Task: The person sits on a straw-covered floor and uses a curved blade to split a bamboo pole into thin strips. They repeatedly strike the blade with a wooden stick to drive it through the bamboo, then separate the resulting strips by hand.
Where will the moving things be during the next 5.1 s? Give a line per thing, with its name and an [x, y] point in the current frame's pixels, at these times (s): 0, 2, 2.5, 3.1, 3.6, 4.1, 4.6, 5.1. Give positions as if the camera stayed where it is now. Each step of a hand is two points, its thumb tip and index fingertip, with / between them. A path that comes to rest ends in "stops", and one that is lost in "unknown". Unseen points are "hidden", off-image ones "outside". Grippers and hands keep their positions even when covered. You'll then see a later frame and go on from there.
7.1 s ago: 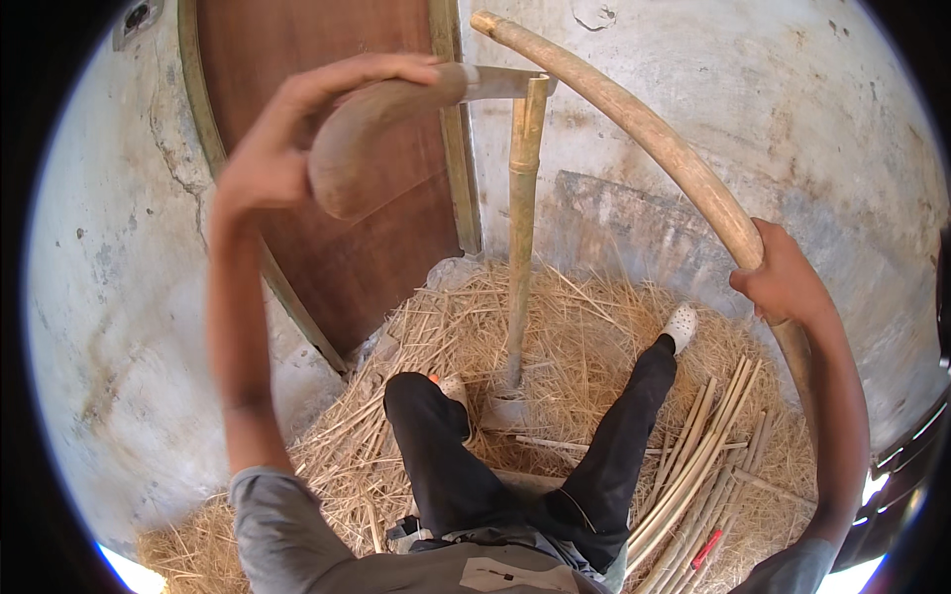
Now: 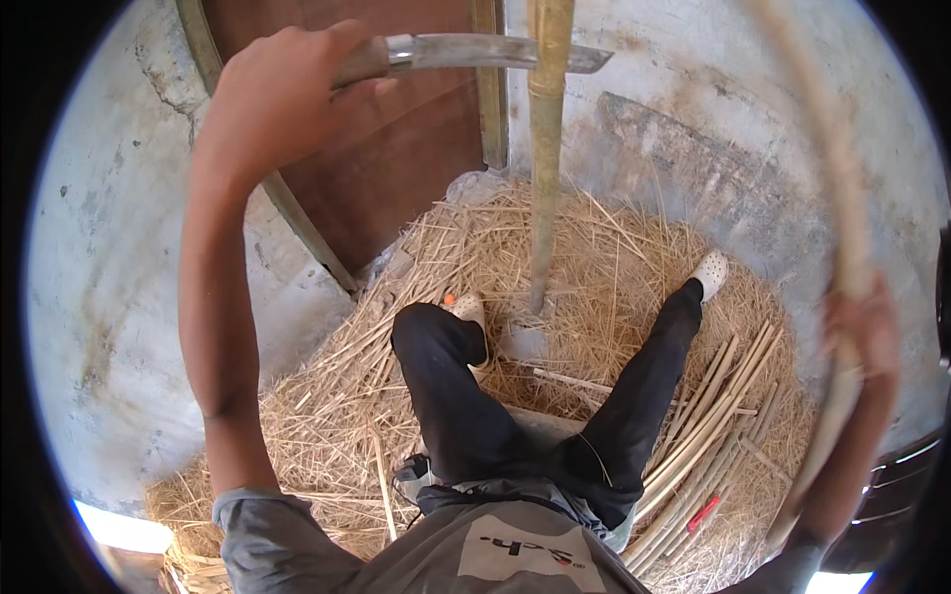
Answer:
curved blade with wooden handle: [431, 52] [469, 65] [505, 89] [533, 106] [542, 149] [500, 209] [510, 223] [504, 229]
thick wooden stick: [851, 238] [879, 230] [764, 225] [818, 232] [928, 231] [750, 276] [656, 296] [753, 223]
green bamboo pole: [545, 148] [563, 128] [582, 147] [601, 164] [610, 151] [584, 156] [585, 159] [574, 166]
left hand: [384, 77]/[359, 45] [427, 110]/[399, 98] [463, 128]/[437, 113] [481, 147]/[458, 130] [495, 189]/[480, 171] [459, 239]/[450, 220] [474, 243]/[468, 232] [473, 253]/[465, 251]
right hand: [840, 291]/[850, 262] [862, 286]/[865, 253] [784, 290]/[805, 261] [807, 250]/[819, 237] [886, 267]/[890, 260] [744, 336]/[755, 309] [664, 342]/[672, 330] [714, 267]/[726, 261]

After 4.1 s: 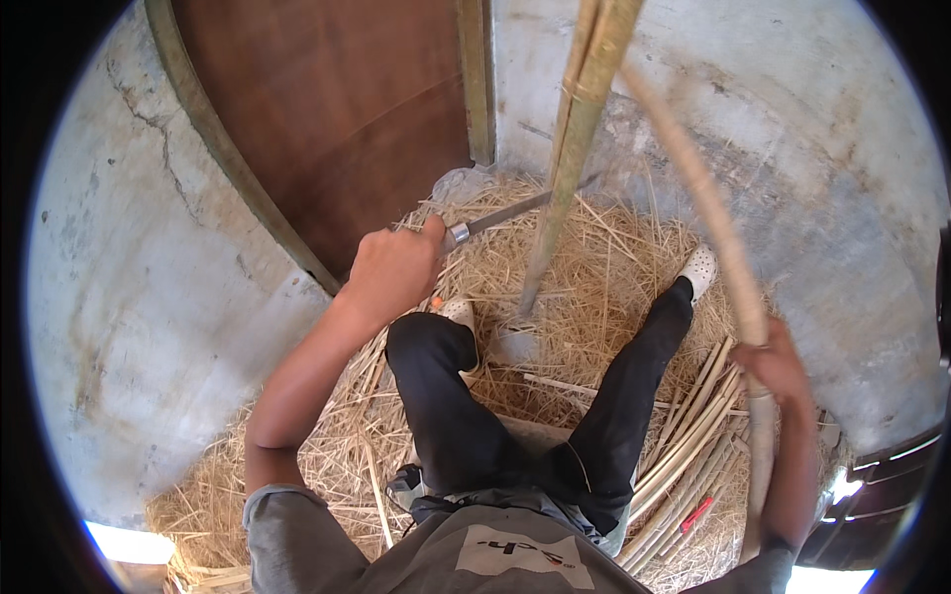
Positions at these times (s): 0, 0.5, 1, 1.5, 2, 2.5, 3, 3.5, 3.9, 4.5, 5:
curved blade with wooden handle: [478, 226] [490, 238] [485, 242] [483, 267] [487, 281] [475, 285] [466, 262] [467, 254] [462, 225] [466, 228] [476, 242]
thick wooden stick: [743, 290] [644, 307] [748, 235] [676, 300] [620, 310] [756, 237] [656, 289] [795, 142] [727, 145] [585, 246] [794, 145]
green bamboo pole: [569, 166] [569, 167] [558, 173] [552, 161] [559, 168] [541, 168] [517, 153] [526, 148] [527, 143] [520, 129] [536, 141]
left hand: [436, 258]/[426, 239] [453, 261]/[446, 249] [453, 268]/[445, 266] [462, 300]/[449, 290] [465, 310]/[450, 301] [456, 315]/[441, 307] [446, 287]/[433, 280] [448, 276]/[435, 266] [438, 240]/[430, 231] [449, 246]/[439, 241] [456, 261]/[446, 255]
right hand: [735, 354]/[747, 323] [653, 355]/[661, 341] [705, 281]/[718, 273] [677, 364]/[680, 343] [632, 351]/[639, 339] [719, 294]/[723, 281] [662, 335]/[663, 320] [769, 153]/[776, 150] [698, 179]/[708, 181] [587, 281]/[598, 270] [780, 189]/[792, 164]

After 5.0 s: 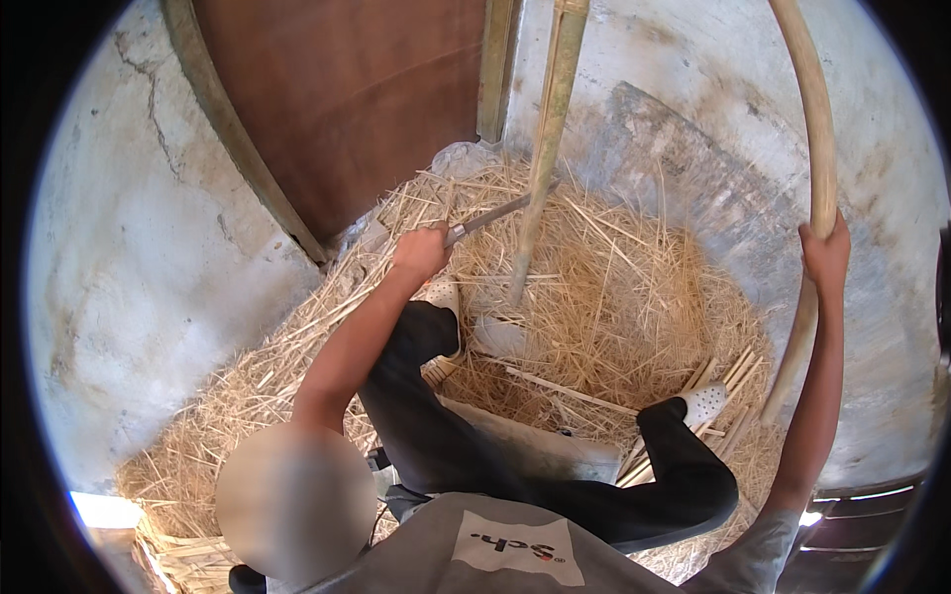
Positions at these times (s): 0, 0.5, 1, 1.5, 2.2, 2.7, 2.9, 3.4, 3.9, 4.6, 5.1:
curved blade with wooden handle: [473, 226] [481, 245] [458, 258] [447, 317] [437, 292] [437, 288] [435, 292] stops
thick wooden stick: [823, 186] [638, 315] [768, 276] [725, 318] [630, 292] [613, 297] [654, 290] [603, 305] [600, 324] [592, 326] [741, 239]
green bamboo pole: [551, 126] [582, 114] [551, 155] [605, 164] [556, 127] [548, 131] [554, 136] [542, 132] [543, 140] [541, 130] [526, 134]
left hand: [449, 245]/[438, 236] [467, 262]/[448, 254] [446, 281]/[426, 274] [436, 339]/[415, 333] [426, 317]/[405, 312] [427, 311]/[405, 306] [422, 313]/[402, 307] [423, 313]/[402, 307] [425, 316]/[403, 311] stops
right hand: [801, 226]/[816, 203] [645, 367]/[653, 347] [734, 346]/[744, 328] [713, 380]/[722, 359] [673, 354]/[674, 333] [643, 358]/[651, 335] [672, 349]/[674, 324] [635, 362]/[639, 339] [627, 369]/[637, 350] [614, 379]/[621, 362] [678, 307]/[693, 295]

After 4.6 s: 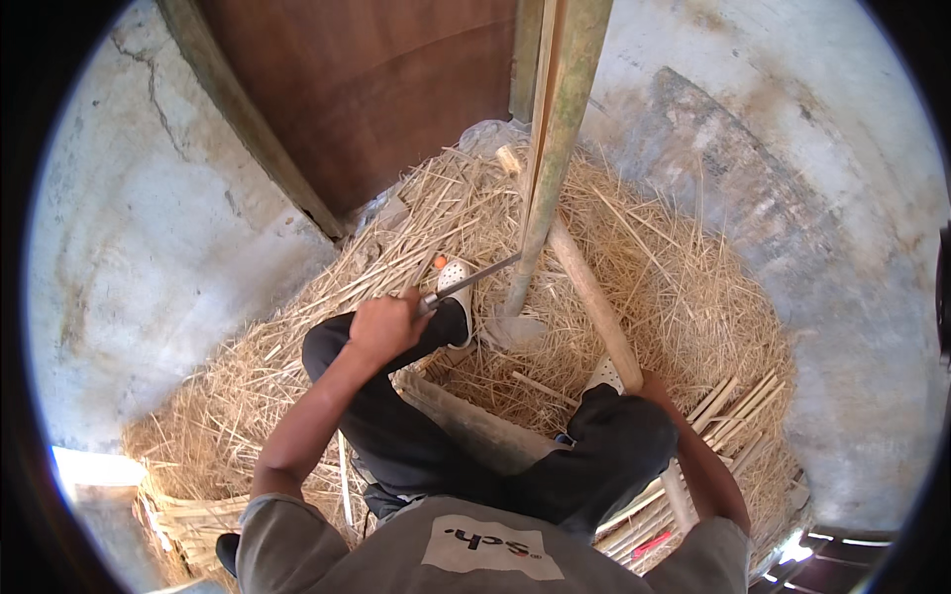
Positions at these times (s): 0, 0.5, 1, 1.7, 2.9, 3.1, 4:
curved blade with wooden handle: [446, 293] [441, 291] [446, 282] [452, 322] [463, 291] [474, 289] [473, 291]
thick wooden stick: [609, 330] [780, 255] [671, 291] [681, 316] [789, 274] [617, 338] [650, 314]
green bamboo pole: [562, 111] [544, 116] [493, 103] [605, 137] [594, 131] [611, 133] [573, 123]
left hand: [427, 316]/[404, 308] [425, 315]/[402, 308] [433, 305]/[413, 294] [435, 345]/[414, 337] [447, 310]/[426, 297] [457, 310]/[436, 296] [452, 316]/[433, 303]
right hand: [626, 389]/[636, 372] [703, 325]/[721, 311] [667, 354]/[673, 335] [674, 380]/[680, 361] [718, 337]/[732, 326] [619, 386]/[638, 371] [650, 369]/[655, 357]

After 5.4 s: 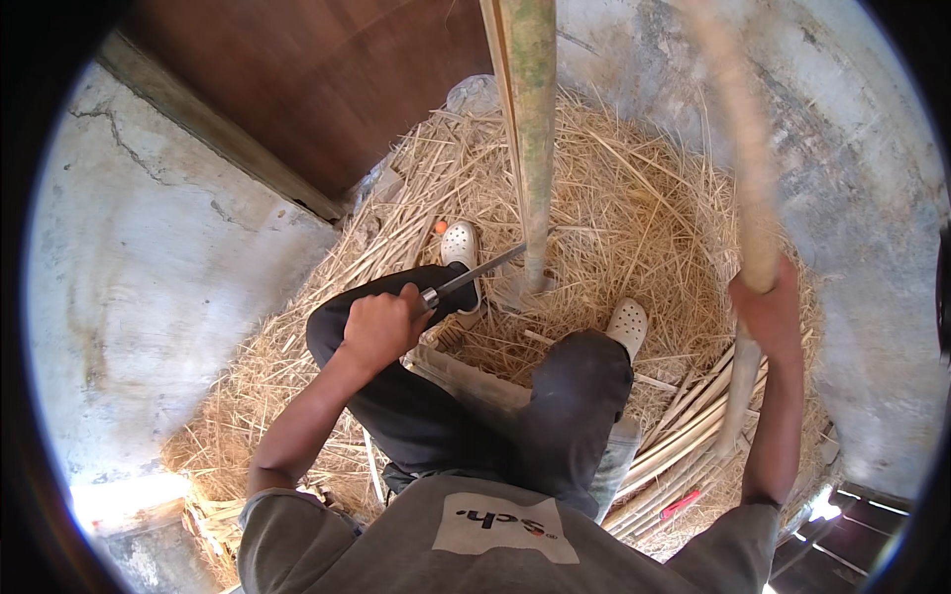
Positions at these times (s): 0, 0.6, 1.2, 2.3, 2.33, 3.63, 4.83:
curved blade with wooden handle: [446, 288] [462, 284] [468, 315] [461, 249] [460, 248] [482, 182] outside
thick wooden stick: [758, 223] [709, 266] [634, 289] [726, 435] [724, 439] hidden hidden
green bamboo pole: [532, 82] [564, 69] [324, 205] [286, 325] [286, 325] [514, 133] [583, 38]
narrow pale bamboo strip: hidden hidden [354, 112] [451, 221] stops
left hand: [429, 315]/[404, 307] [444, 310]/[421, 298] [459, 321]/[456, 302] [440, 263]/[426, 252] [438, 261]/[424, 251] [480, 205]/[467, 196] [553, 31]/[495, 11]
right hand: [721, 285]/[733, 261] [707, 320]/[713, 289] [661, 364]/[664, 342] [652, 506]/[674, 503] [647, 508]/[668, 506] [486, 261]/[469, 251] [523, 189]/[512, 157]

